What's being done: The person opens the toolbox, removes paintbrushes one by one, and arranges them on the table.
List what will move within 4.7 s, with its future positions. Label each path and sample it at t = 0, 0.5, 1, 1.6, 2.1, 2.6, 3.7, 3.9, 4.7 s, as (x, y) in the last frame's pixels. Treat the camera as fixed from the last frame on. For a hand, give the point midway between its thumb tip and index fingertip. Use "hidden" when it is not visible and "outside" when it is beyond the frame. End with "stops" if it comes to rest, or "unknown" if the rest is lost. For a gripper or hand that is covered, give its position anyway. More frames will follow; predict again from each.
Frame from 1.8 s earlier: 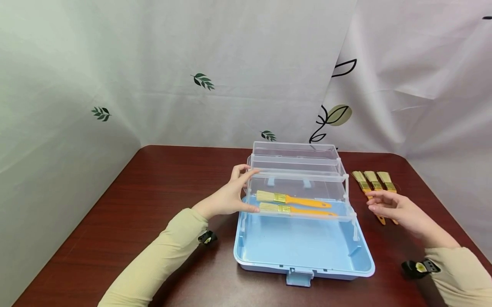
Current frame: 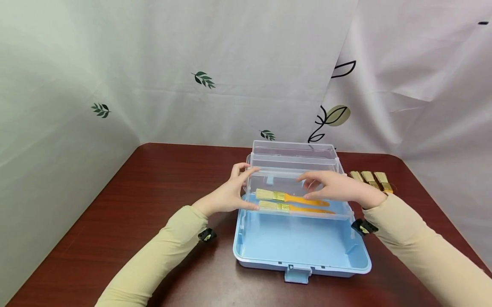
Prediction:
orange-handled paintbrush: (293, 199) (293, 199) (293, 198) (293, 197) (293, 197) (293, 198) (297, 197) (301, 194) (314, 199)
right hand: (299, 192) (296, 198) (297, 199) (297, 200) (296, 202) (296, 202) (299, 203) (302, 201) (318, 207)

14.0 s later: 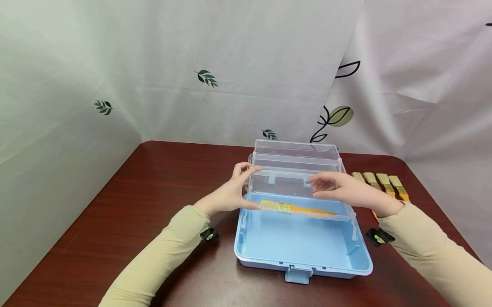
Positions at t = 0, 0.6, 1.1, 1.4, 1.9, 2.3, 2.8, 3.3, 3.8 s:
right hand: (309, 192) (299, 201) (300, 205) (300, 207) (298, 208) stops

